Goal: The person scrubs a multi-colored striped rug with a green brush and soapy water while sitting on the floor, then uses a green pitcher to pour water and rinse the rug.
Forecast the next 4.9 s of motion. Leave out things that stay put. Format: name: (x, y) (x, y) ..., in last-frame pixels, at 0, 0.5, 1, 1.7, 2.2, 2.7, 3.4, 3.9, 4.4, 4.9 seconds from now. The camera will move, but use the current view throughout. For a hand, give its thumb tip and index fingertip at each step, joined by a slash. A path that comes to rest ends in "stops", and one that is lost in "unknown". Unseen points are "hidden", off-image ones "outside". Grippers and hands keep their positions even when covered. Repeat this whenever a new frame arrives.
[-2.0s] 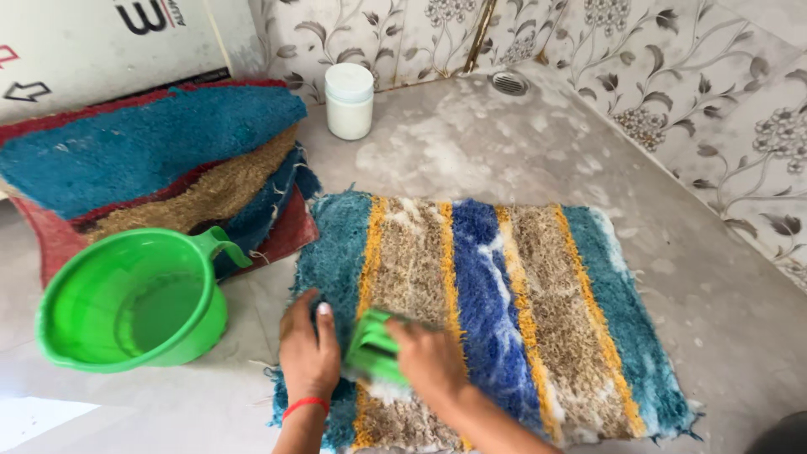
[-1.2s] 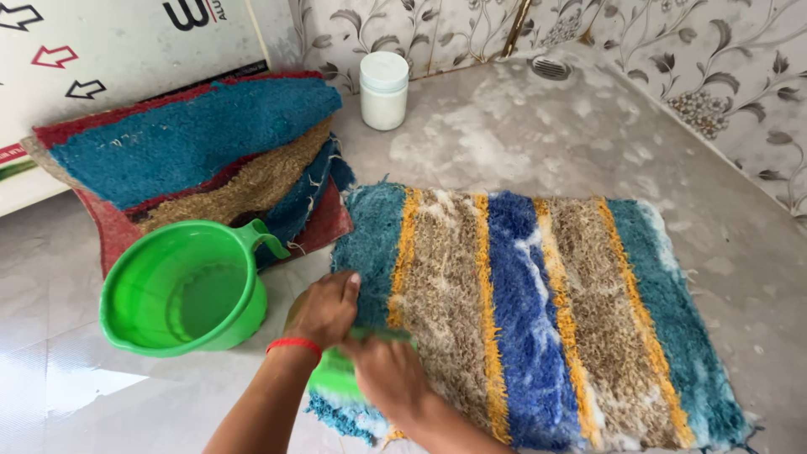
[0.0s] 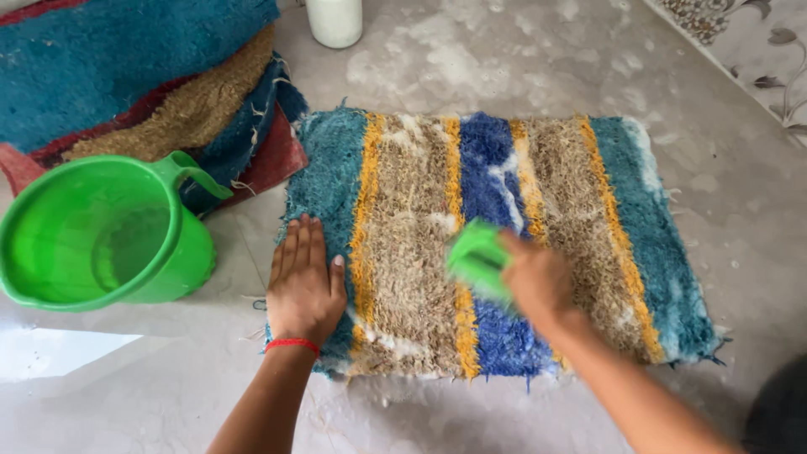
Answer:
green scrub brush: (483, 261) (578, 274) (606, 250) (446, 266) (535, 218) (590, 238) (584, 148) (618, 259) (570, 225) (509, 148)
left hand: (334, 257)/(312, 217) (337, 253)/(316, 210) (339, 249)/(323, 206) (358, 243)/(352, 213) (351, 254)/(351, 223) (342, 251)/(344, 212) (572, 215)/(563, 169) (561, 219)/(564, 163) (529, 203)/(523, 163) (468, 198)/(467, 159)
right hand: (497, 264)/(487, 239) (586, 281)/(591, 253) (619, 256)/(628, 244) (478, 268)/(490, 262) (527, 211)/(559, 216) (582, 209)/(588, 227) (578, 127)/(598, 125) (628, 251)/(634, 237) (584, 216)/(588, 212) (525, 129)/(529, 134)

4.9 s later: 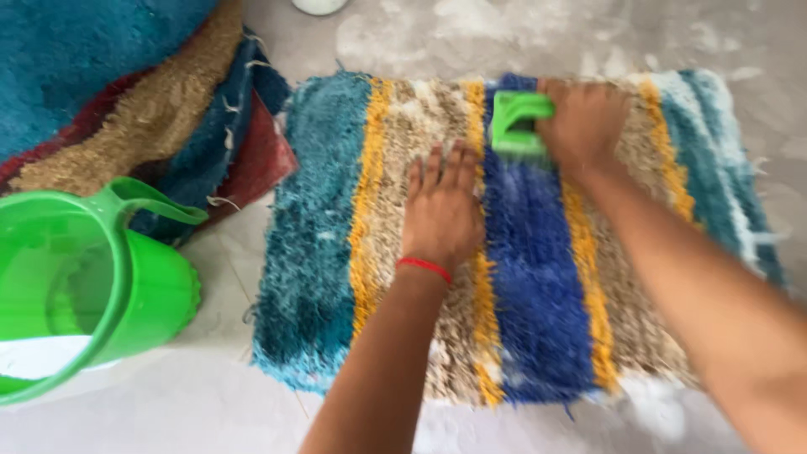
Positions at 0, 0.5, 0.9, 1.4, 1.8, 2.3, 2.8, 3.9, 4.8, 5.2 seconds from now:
green scrub brush: (521, 125) (520, 298) (464, 105) (406, 181) (380, 210) (337, 99) (316, 316) (342, 344) outside outside
teal, tan and blue striped rug: (520, 240) (520, 240) (520, 240) (520, 240) (520, 240) (520, 240) (520, 240) (520, 240) (520, 267) (517, 255)
left hand: (473, 194)/(470, 145) (459, 171)/(450, 138) (452, 161)/(424, 121) (284, 183)/(279, 154) (239, 187)/(252, 159) (242, 185)/(267, 162) (299, 209)/(311, 196) (314, 313)/(326, 275) (314, 406)/(357, 390) (327, 398)/(341, 382)
right hand: (540, 100)/(546, 105) (537, 257)/(542, 262) (481, 95)/(494, 104) (429, 179)/(429, 162) (396, 200)/(399, 192) (360, 92)/(363, 92) (338, 298)/(337, 294) (338, 366)/(376, 359) outside/(663, 434) (565, 440)/(572, 339)

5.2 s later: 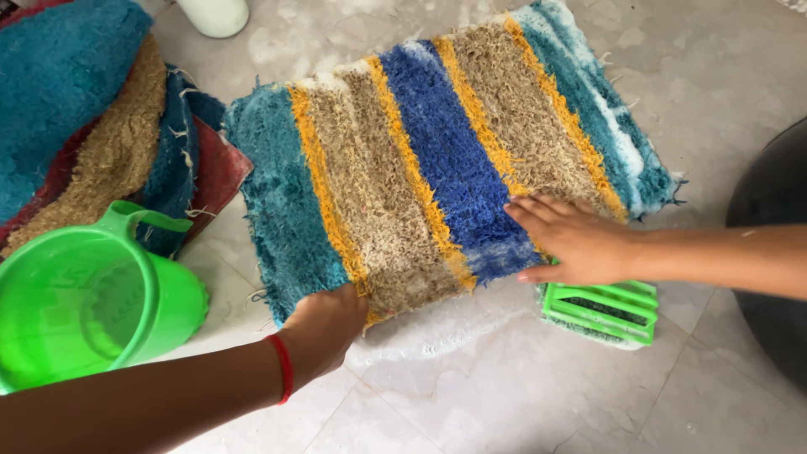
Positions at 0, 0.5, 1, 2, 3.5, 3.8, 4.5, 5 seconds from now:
teal, tan and blue striped rug: (448, 161) (443, 161) (428, 113) (617, 235) (481, 156) (482, 147) (489, 135) (489, 135)
left hand: (335, 333)/(342, 316) (312, 286)/(316, 279) (232, 133)/(237, 124) outside (343, 58)/(332, 26) (346, 58)/(333, 24) (357, 37)/(348, 5) (349, 72)/(340, 36)
right hand: (526, 278)/(509, 206) (600, 216)/(563, 184) (668, 88)/(664, 72) outside (594, 73)/(600, 47) (594, 73)/(603, 44) (613, 49)/(622, 24) (602, 71)/(621, 51)

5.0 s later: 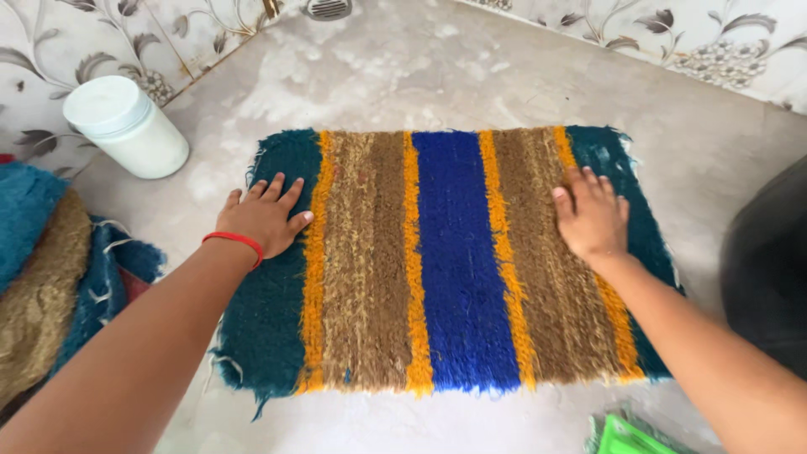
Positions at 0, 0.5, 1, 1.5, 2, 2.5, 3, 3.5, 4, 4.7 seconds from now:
white plastic jar: (143, 140) (143, 140) (143, 140) (143, 140) (179, 125) (375, 218) (450, 270) (493, 270) (521, 275) (512, 291)
white round jar lid: (105, 106) (105, 106) (105, 106) (105, 106) (143, 75) (382, 174) (472, 232) (495, 248) (549, 274) (437, 272)
left hand: (313, 212)/(302, 177) (313, 261)/(306, 215) (215, 101)/(134, 1) (178, 92)/(129, 46) (204, 110)/(172, 54) (407, 200)/(399, 136) (487, 224)/(468, 177) (512, 179)/(469, 184) (476, 288)/(566, 194) (417, 226)/(434, 234)
right hand: (559, 189)/(572, 167) (492, 251)/(510, 213) (345, 235)/(355, 185) (313, 248)/(323, 205) (317, 249)/(329, 205) (385, 246)/(422, 146) (425, 288)/(457, 181) (470, 296)/(508, 210) (506, 299)/(525, 206) (505, 344)/(525, 239)

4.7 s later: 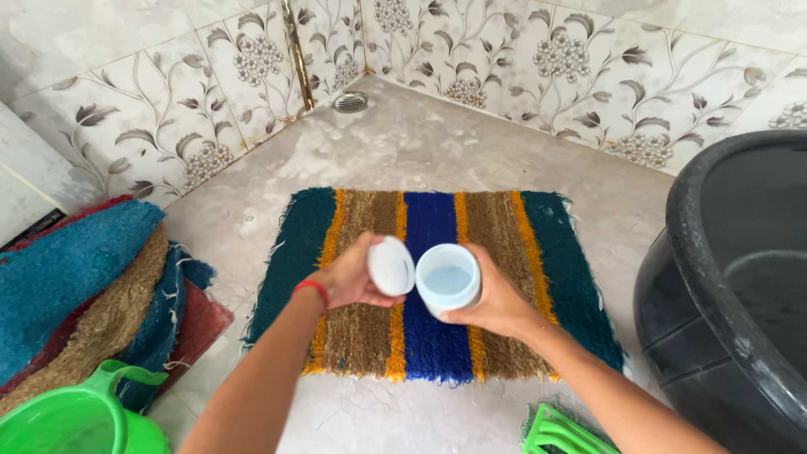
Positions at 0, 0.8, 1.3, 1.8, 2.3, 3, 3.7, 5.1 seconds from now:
green scrub brush: (565, 434) (565, 434) outside (506, 302) (496, 244) (470, 260) (463, 261) (470, 245)
white plastic jar: (449, 285) (434, 303) (429, 304) (420, 285) (422, 192) (440, 210) (437, 204) (392, 228)
white round jar lid: (391, 266) (333, 308) stops
left hand: (382, 241)/(399, 253) (452, 346)/(412, 278) (446, 342)/(407, 280) (445, 317)/(401, 267) (420, 231)/(397, 159) (426, 243)/(442, 175) (423, 226)/(447, 171) (415, 250)/(371, 210)
right hand: (442, 321)/(456, 246) (567, 430)/(559, 381) (563, 449)/(538, 409) (506, 291)/(512, 260) (511, 241)/(499, 233) (476, 251)/(470, 246) (472, 254)/(464, 247) (477, 246)/(469, 237)

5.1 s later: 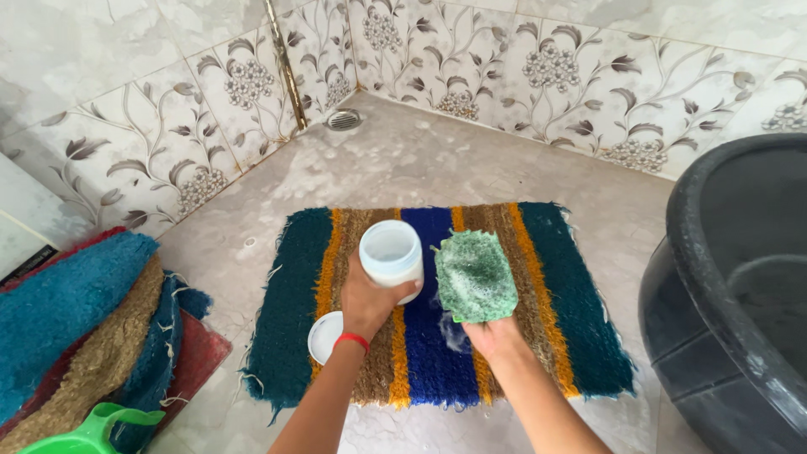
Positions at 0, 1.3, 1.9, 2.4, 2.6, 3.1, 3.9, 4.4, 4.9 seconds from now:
green scrub brush: (474, 277) (428, 297) (422, 308) (422, 308) (422, 308) (422, 308) (439, 298) (445, 300) (422, 268)
white plastic jar: (392, 261) (365, 283) (369, 285) (361, 249) (364, 242) (306, 166) (184, 239) (172, 239) (172, 239)
white round jar lid: (328, 338) (358, 246) (347, 252) (333, 197) (327, 182) (259, 104) (161, 207) (152, 212) (152, 212)
left hand: (417, 283)/(369, 242) (389, 243)/(339, 232) (380, 262)/(362, 225) (363, 195)/(369, 172) (354, 184)/(380, 156) (302, 94)/(314, 82) (197, 212)/(145, 204) (242, 223)/(205, 197) (437, 404)/(453, 386)
right hand: (481, 273)/(472, 264) (436, 285)/(445, 260) (388, 307)/(422, 247) (347, 259)/(365, 215) (392, 218)/(362, 207) (308, 164)/(316, 137) (393, 271)/(409, 243) (406, 268)/(421, 255) (418, 272)/(418, 237)

